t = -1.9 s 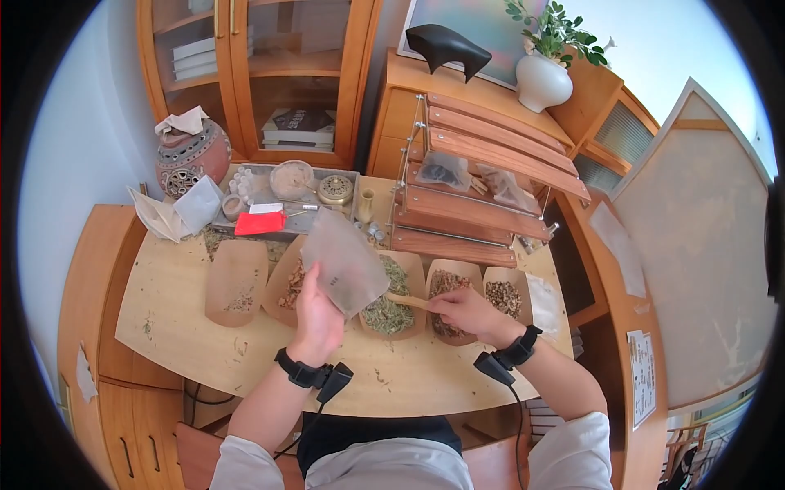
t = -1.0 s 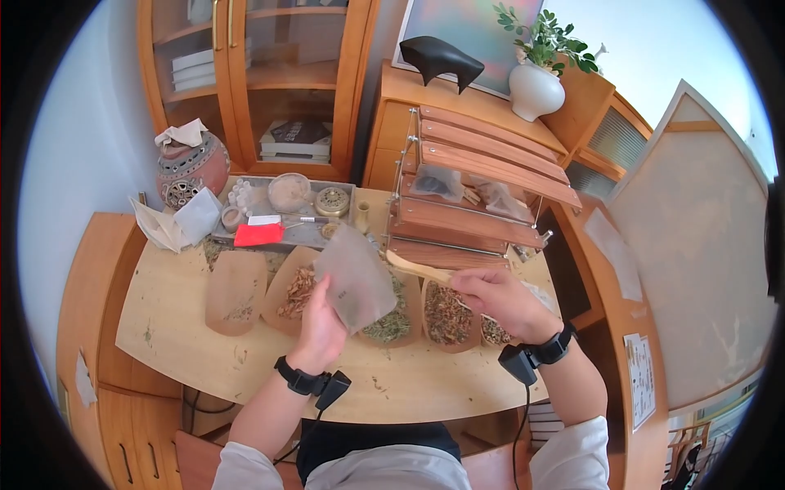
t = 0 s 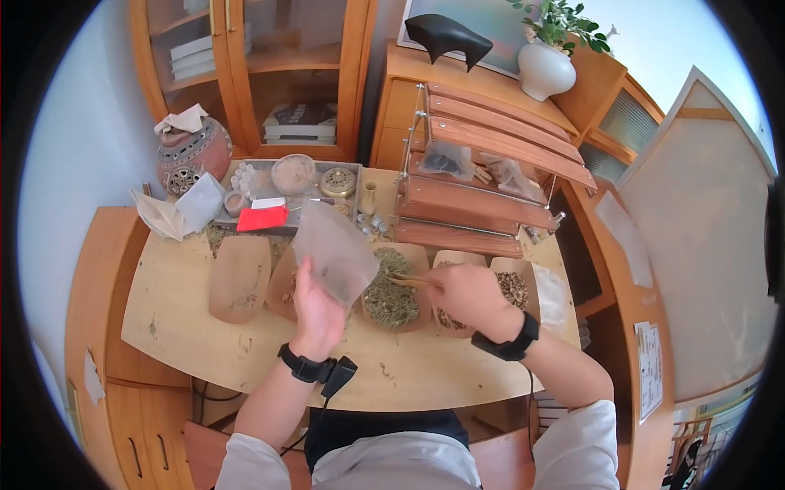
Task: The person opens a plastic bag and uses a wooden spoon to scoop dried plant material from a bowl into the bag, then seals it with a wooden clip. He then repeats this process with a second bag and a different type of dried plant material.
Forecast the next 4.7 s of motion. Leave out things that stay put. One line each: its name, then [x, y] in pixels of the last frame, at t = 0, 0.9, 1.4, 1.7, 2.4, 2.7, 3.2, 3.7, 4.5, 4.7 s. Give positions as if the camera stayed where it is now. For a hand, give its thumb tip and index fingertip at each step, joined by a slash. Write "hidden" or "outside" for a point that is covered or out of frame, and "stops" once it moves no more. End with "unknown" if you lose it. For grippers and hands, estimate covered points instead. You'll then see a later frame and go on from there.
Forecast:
translucent white pouch: [335, 254] hidden hidden [339, 255] [344, 257] [357, 258] [336, 255] stops
wooden scooping tongs: [428, 283] [429, 285] [435, 291] [431, 295] [444, 273] [440, 252] [429, 276] [441, 285] [428, 295] [430, 293]
right hand: [432, 285]/[430, 284] [434, 290]/[435, 284] [443, 296]/[443, 294] [434, 301]/[435, 294] [457, 278]/[448, 278] [454, 259]/[444, 259] [449, 283]/[446, 274] [453, 291]/[452, 287] [432, 302]/[431, 296] [434, 300]/[432, 292]

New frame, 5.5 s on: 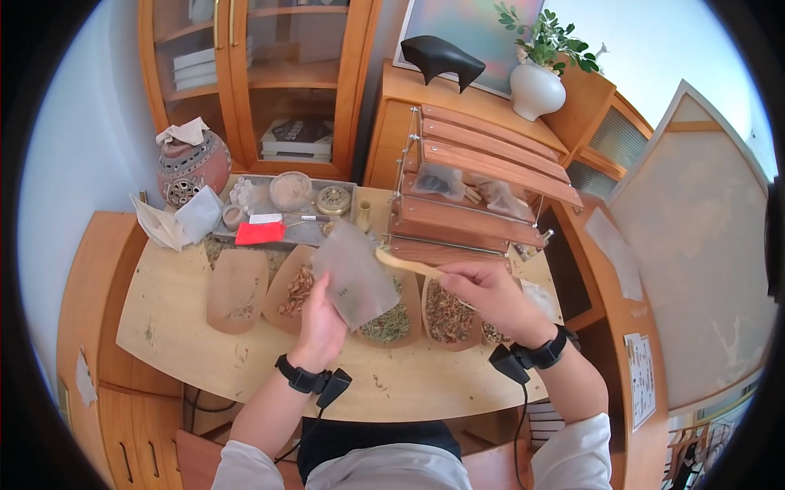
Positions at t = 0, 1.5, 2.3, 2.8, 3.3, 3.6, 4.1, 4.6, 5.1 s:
translucent white pouch: [355, 276] [335, 269] [334, 270] [346, 272] [336, 269] [334, 269] stops
wooden scooping tongs: [430, 272] [420, 292] [416, 305] [432, 267] [430, 289] [421, 297] [406, 293] [438, 300] [418, 302]
left hand: [326, 272]/[345, 262] [307, 270]/[329, 255] [305, 269]/[326, 255] [316, 269]/[336, 258] [307, 272]/[325, 256] [306, 270]/[324, 256] stops
right hand: [446, 281]/[436, 276] [429, 293]/[425, 292] [422, 309]/[419, 303] [450, 276]/[439, 272] [441, 297]/[437, 287] [426, 305]/[425, 298] [412, 298]/[412, 290] [448, 300]/[449, 304] [428, 310]/[430, 305]

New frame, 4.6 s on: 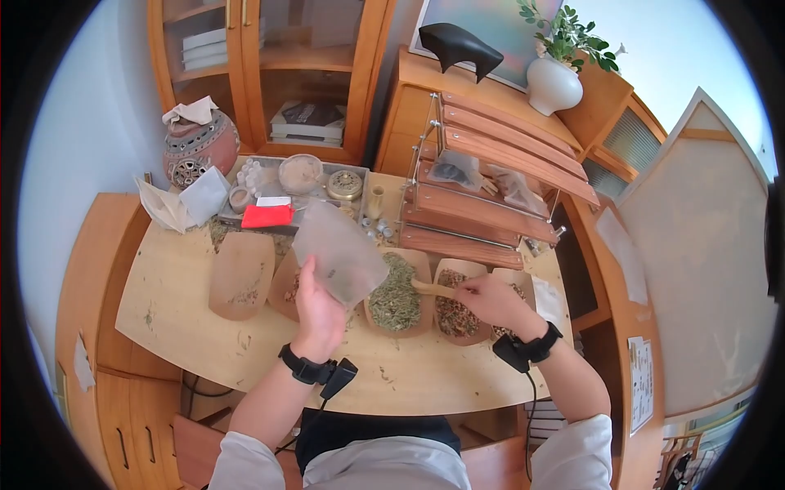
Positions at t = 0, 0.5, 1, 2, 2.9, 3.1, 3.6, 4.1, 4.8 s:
wooden scooping tongs: [450, 293] [430, 293] [433, 307] [436, 286] [443, 262] [416, 281] [431, 260] [445, 277] [427, 292]
right hand: [460, 293]/[461, 297] [440, 303]/[442, 297] [446, 317]/[443, 310] [445, 294]/[442, 287] [459, 270]/[454, 264] [417, 285]/[418, 278] [441, 267]/[440, 265] [454, 275]/[457, 280] [431, 296]/[430, 294]

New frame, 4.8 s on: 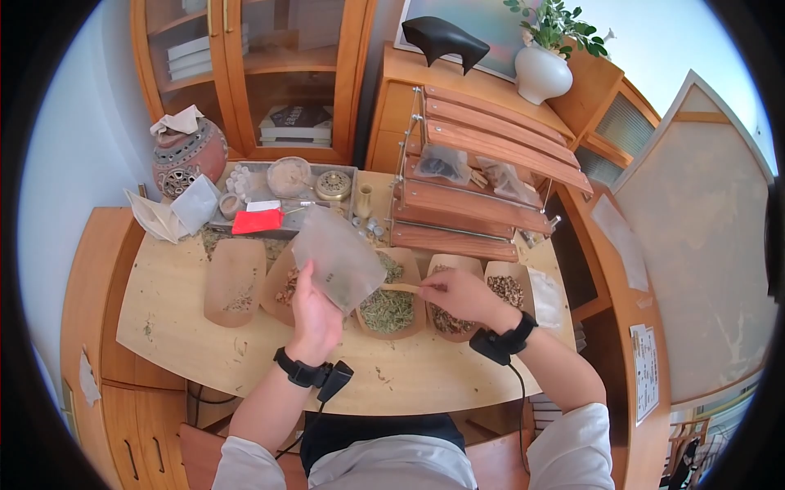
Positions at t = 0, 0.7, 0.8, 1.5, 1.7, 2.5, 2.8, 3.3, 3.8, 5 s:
wooden scooping tongs: [420, 289] [441, 282] [447, 272] [441, 261] [412, 293] [434, 288] [418, 296] [421, 297] [446, 267] [425, 275]
right hand: [423, 293]/[423, 291] [451, 285]/[448, 285] [460, 275]/[453, 278] [453, 273]/[450, 264] [421, 301]/[420, 290] [441, 289]/[444, 293] [424, 298]/[423, 297] [424, 302]/[423, 295] [459, 278]/[454, 270] [431, 276]/[430, 270]

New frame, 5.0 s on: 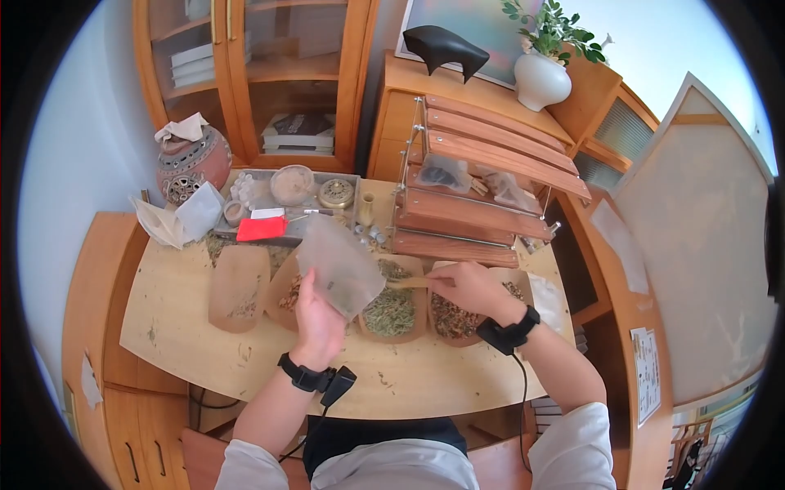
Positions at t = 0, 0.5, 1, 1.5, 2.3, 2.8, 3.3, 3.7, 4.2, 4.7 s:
translucent white pouch: [340, 267] [340, 267] [341, 266] [341, 267] [355, 270] [348, 267] [348, 267] [347, 266] [346, 268] [357, 270]
wooden scooping tongs: [427, 282] [431, 287] [421, 302] [432, 292] [448, 271] [442, 309] [438, 303] [427, 304] [426, 300] [442, 269]
right hand: [432, 282]/[431, 276] [443, 285]/[441, 288] [426, 307]/[427, 303] [439, 297]/[437, 293] [463, 286]/[459, 280] [449, 310]/[450, 318] [446, 303]/[447, 306] [426, 304]/[426, 300] [430, 306]/[430, 298] [453, 282]/[446, 274]

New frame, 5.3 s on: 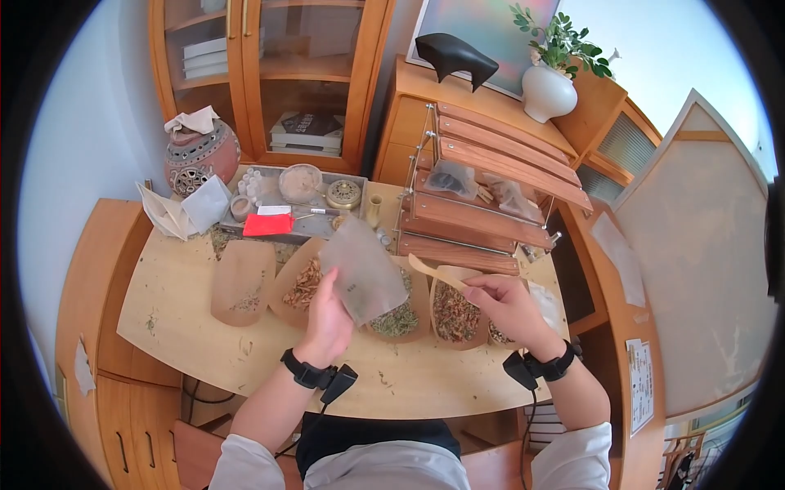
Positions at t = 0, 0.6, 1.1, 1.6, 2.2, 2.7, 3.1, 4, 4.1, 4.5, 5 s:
translucent white pouch: [362, 271] [349, 268] [350, 268] [351, 266] [350, 266] [358, 269] [353, 267] [341, 263] stops
wooden scooping tongs: [456, 283] [431, 309] [445, 286] [434, 297] [428, 304] [455, 273] [432, 282] [424, 298] [431, 293] [431, 287] [436, 287]
left hand: [335, 268]/[355, 257] [322, 266]/[343, 253] [322, 266]/[343, 253] [322, 264]/[341, 252] [321, 263]/[339, 251] [329, 265]/[348, 255] unknown
right hand: [468, 292]/[463, 286] [436, 314]/[433, 309] [453, 291]/[452, 287] [441, 298]/[441, 300] [431, 306]/[428, 306] [467, 282]/[454, 284] [438, 288]/[435, 286] [425, 304]/[426, 301] [435, 297]/[438, 298] [441, 287]/[436, 284] [446, 285]/[444, 287]

